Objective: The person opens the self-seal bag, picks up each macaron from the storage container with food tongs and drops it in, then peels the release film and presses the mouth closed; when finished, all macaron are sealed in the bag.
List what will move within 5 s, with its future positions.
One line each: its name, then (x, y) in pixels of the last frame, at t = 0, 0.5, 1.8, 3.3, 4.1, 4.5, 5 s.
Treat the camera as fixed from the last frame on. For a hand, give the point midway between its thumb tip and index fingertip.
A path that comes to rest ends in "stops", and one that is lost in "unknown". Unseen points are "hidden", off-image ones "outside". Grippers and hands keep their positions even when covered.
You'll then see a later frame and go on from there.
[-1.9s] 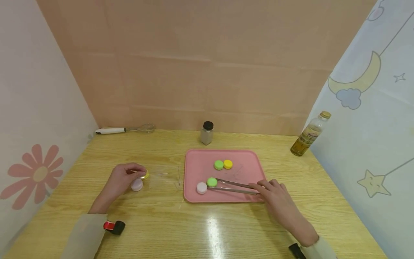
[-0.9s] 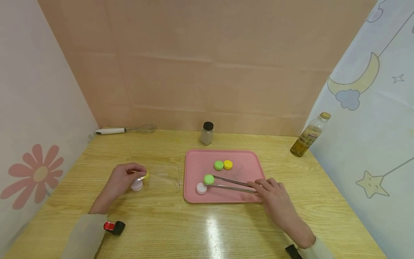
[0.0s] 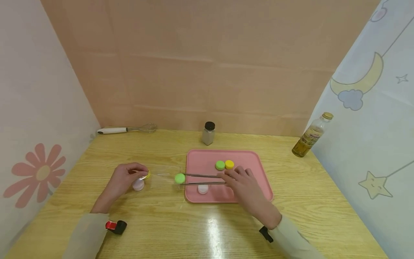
metal food tongs: (208, 180) (195, 180) (176, 185) (216, 186) (238, 193) (238, 194) (232, 193)
green macaron: (180, 178) (167, 180) (148, 188) stops
right hand: (225, 183) (212, 181) (193, 186) (237, 191) (261, 197) (259, 199) (251, 197)

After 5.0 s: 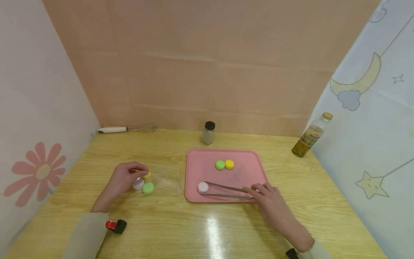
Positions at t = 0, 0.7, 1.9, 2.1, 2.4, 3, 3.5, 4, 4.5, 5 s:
metal food tongs: (232, 192) (230, 192) (210, 183) (206, 182) (200, 181) (188, 178) (181, 176) (180, 177) (183, 177) (204, 180)
pale pink macaron: (203, 187) (203, 187) (181, 181) (177, 182) (171, 181) (160, 179) (155, 176) stops
right hand: (251, 197) (248, 197) (227, 187) (222, 187) (214, 185) (203, 180) (196, 178) (195, 180) (200, 182) (221, 185)

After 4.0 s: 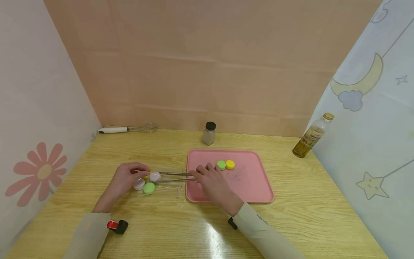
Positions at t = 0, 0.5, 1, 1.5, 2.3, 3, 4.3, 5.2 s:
metal food tongs: (181, 177) (184, 177) (205, 180) (224, 182) (256, 183) (261, 181) (254, 174) (251, 174)
right hand: (196, 180) (201, 182) (222, 185) (244, 188) (277, 193) (281, 190) (272, 181) (271, 181)

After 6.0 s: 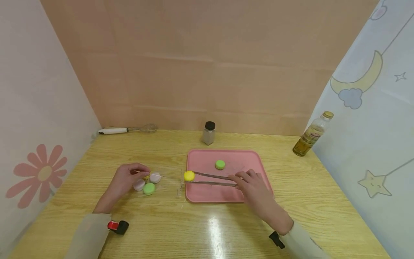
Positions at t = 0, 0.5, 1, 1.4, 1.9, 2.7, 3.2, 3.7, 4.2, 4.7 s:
metal food tongs: (217, 181) (202, 182) (191, 181) (190, 181) (191, 180) (214, 181) (235, 184) (253, 183) (250, 178) (244, 175)
yellow macaron: (189, 176) (174, 181) (165, 179) stops
right hand: (236, 185) (218, 186) (207, 184) (207, 183) (209, 183) (234, 186) (258, 192) (274, 193) (271, 187) (264, 183)

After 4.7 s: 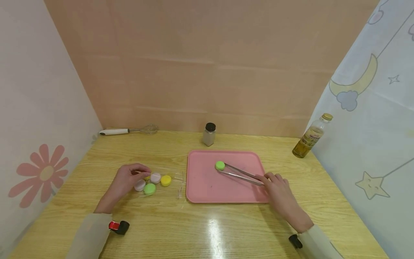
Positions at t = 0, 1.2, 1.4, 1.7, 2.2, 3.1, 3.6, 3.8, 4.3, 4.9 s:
metal food tongs: (245, 176) (239, 174) (234, 177) (225, 181) (208, 187) (187, 189) (186, 190) (188, 190) (206, 190) (244, 186)
green macaron: (220, 165) (215, 167) (210, 169) (199, 176) (181, 185) (161, 190) stops
right hand: (264, 184) (256, 182) (253, 184) (244, 187) (226, 191) (204, 192) (203, 193) (205, 195) (224, 195) (265, 195)

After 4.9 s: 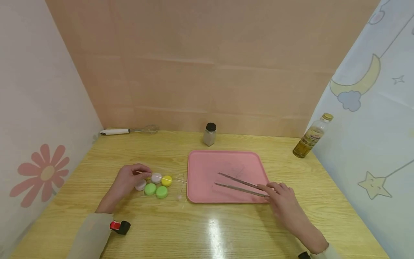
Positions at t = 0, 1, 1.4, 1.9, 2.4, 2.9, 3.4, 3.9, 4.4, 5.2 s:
metal food tongs: (245, 186) (293, 179) (293, 180) (293, 181) (299, 188) stops
green macaron: (150, 189) (150, 189) (150, 189) (150, 189) (150, 189) (150, 189) (150, 189) (150, 189) (150, 189) (163, 194)
green macaron: (162, 192) (162, 192) (162, 192) (162, 192) (162, 192) (162, 192) (162, 192) (162, 192) (162, 192) (172, 190)
left hand: (152, 175) (152, 174) (151, 174) (152, 174) (154, 176) (159, 170) (177, 166) (181, 170) (181, 171) (174, 162)
right hand: (265, 194) (314, 189) (312, 191) (309, 191) (253, 197) (205, 216) (179, 215) (167, 208) (166, 206) (181, 207)

